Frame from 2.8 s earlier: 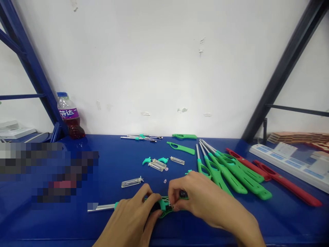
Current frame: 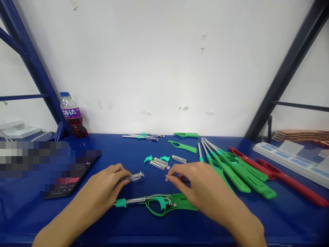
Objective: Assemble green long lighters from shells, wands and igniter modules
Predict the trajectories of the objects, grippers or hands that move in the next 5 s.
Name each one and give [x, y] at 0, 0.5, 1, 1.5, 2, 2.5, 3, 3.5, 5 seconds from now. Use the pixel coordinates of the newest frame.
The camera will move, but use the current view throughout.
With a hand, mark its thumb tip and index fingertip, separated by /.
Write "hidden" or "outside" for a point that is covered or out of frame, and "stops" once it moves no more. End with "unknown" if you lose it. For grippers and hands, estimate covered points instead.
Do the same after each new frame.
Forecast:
clear lighter module with white tip: [135, 177] [149, 180] [152, 182] [158, 178] [150, 185] [166, 177] [183, 185] [183, 187] [176, 191]
left hand: [128, 177]/[132, 179] [143, 187]/[146, 184] [146, 190]/[151, 185] [145, 192]/[151, 177] [145, 186]/[149, 189] [148, 190]/[155, 182] [156, 194]/[166, 194] [155, 194]/[165, 199] [159, 194]/[171, 191]
right hand: [170, 176]/[169, 184] [154, 179]/[154, 179] [152, 187]/[156, 189] [154, 184]/[157, 183] [146, 193]/[150, 190] [161, 182]/[163, 181] [175, 188]/[173, 186] [177, 190]/[174, 188] [173, 198]/[171, 192]

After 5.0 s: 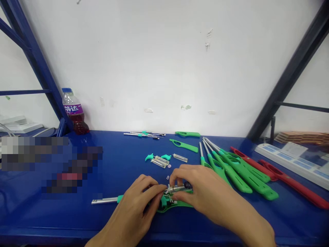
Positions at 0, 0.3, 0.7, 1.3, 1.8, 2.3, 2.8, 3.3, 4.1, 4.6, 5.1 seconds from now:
green lighter body with metal wand: [164, 201] [164, 201] [164, 201] [165, 202] [165, 202] [165, 202] [165, 202] [167, 207] stops
clear lighter module with white tip: [178, 189] [178, 188] [179, 191] stops
left hand: [160, 192]/[173, 189] [159, 191]/[172, 188] [160, 191]/[173, 188] [158, 191]/[172, 190] [158, 192]/[173, 190] [158, 193]/[173, 193] [158, 193]/[170, 198] [163, 194]/[172, 196] [162, 196]/[171, 200] [163, 197]/[172, 200] [161, 194]/[171, 197]
right hand: [175, 196]/[173, 190] [174, 194]/[172, 189] [175, 197]/[174, 192] [174, 199]/[176, 196] [174, 198]/[175, 199] [176, 197]/[179, 203] [175, 198]/[180, 204] [178, 196]/[182, 199] [176, 198]/[179, 204] [176, 200]/[177, 204] [177, 196]/[176, 197]

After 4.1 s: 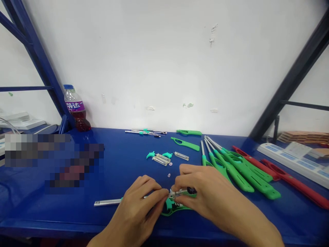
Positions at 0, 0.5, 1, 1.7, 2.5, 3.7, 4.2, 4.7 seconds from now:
clear lighter module with white tip: [180, 193] [180, 192] [180, 190] [179, 190] [181, 190] [188, 195] [184, 199] [184, 199]
left hand: [163, 193]/[172, 196] [164, 194]/[173, 197] [162, 191]/[172, 194] [162, 190]/[172, 195] [162, 191]/[175, 191] [147, 194]/[152, 201] [144, 192]/[148, 200] [144, 192]/[150, 198]
right hand: [177, 195]/[180, 201] [177, 197]/[178, 201] [178, 193]/[177, 194] [175, 195]/[177, 199] [175, 196]/[174, 194] [184, 199]/[178, 196] [189, 204]/[180, 201] [187, 205]/[181, 202]

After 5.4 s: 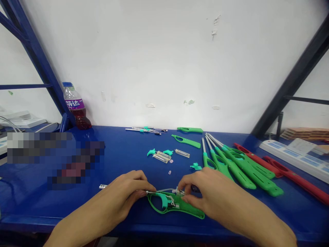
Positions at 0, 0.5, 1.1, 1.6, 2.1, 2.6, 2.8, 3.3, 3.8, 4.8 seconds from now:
green lighter body with metal wand: [164, 200] [163, 200] [164, 201] [164, 200] [164, 201] [165, 206] [166, 208] [167, 207] [166, 200] [163, 195]
clear lighter module with white tip: [185, 193] [188, 195] [188, 197] [186, 198] [183, 201] [182, 203] [182, 203] [183, 203] [182, 198] [186, 193]
left hand: [146, 189]/[157, 192] [145, 189]/[158, 193] [143, 189]/[160, 196] [146, 188]/[158, 198] [145, 189]/[158, 191] [160, 214]/[181, 198] [162, 212]/[184, 202] [166, 212]/[181, 210] [167, 206]/[179, 203] [164, 202]/[177, 194]
right hand: [184, 197]/[179, 198] [187, 198]/[178, 195] [191, 201]/[179, 198] [189, 202]/[178, 200] [192, 203]/[178, 204] [190, 205]/[180, 205] [191, 208]/[180, 208] [189, 201]/[179, 199] [186, 195]/[179, 191] [194, 152]/[190, 156]

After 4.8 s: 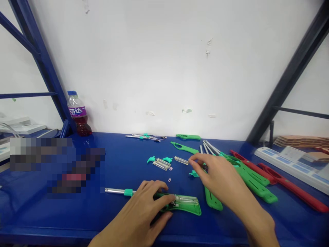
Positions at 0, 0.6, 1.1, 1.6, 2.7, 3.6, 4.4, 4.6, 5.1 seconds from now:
green lighter shell half: [185, 148] [184, 149] [183, 148] [182, 148] [183, 187] [178, 184] [176, 178] [177, 177] [177, 186]
left hand: [164, 209]/[177, 201] [164, 208]/[177, 200] [164, 207]/[177, 199] [162, 207]/[175, 192] [145, 179]/[155, 172] [148, 179]/[153, 185] [147, 174]/[154, 180] [145, 173]/[153, 177] [144, 175]/[154, 174]
right hand: [192, 160]/[189, 164] [188, 152]/[188, 147] [185, 155]/[184, 148] [185, 155]/[184, 148] [203, 194]/[182, 188] unknown

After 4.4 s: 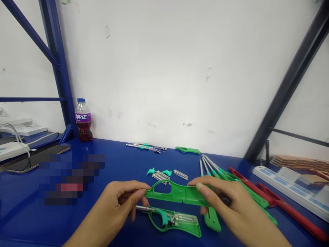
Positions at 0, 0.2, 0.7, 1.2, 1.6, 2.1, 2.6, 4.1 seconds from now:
green lighter shell half: [179, 193] [180, 193] [180, 201] [186, 206] [186, 206] [179, 217] [177, 216] [175, 219]
left hand: [151, 187]/[157, 194] [149, 185]/[156, 190] [149, 187]/[157, 188] [154, 190]/[157, 191] [155, 191]/[158, 194] [149, 202]/[152, 201] [144, 206]/[152, 207] [144, 207]/[152, 209]
right hand: [195, 185]/[185, 185] [203, 173]/[192, 185] [188, 194]/[201, 224] [192, 183]/[194, 221] [190, 184]/[189, 212] [185, 229]/[186, 219] [180, 230]/[179, 212] [179, 236]/[176, 212]

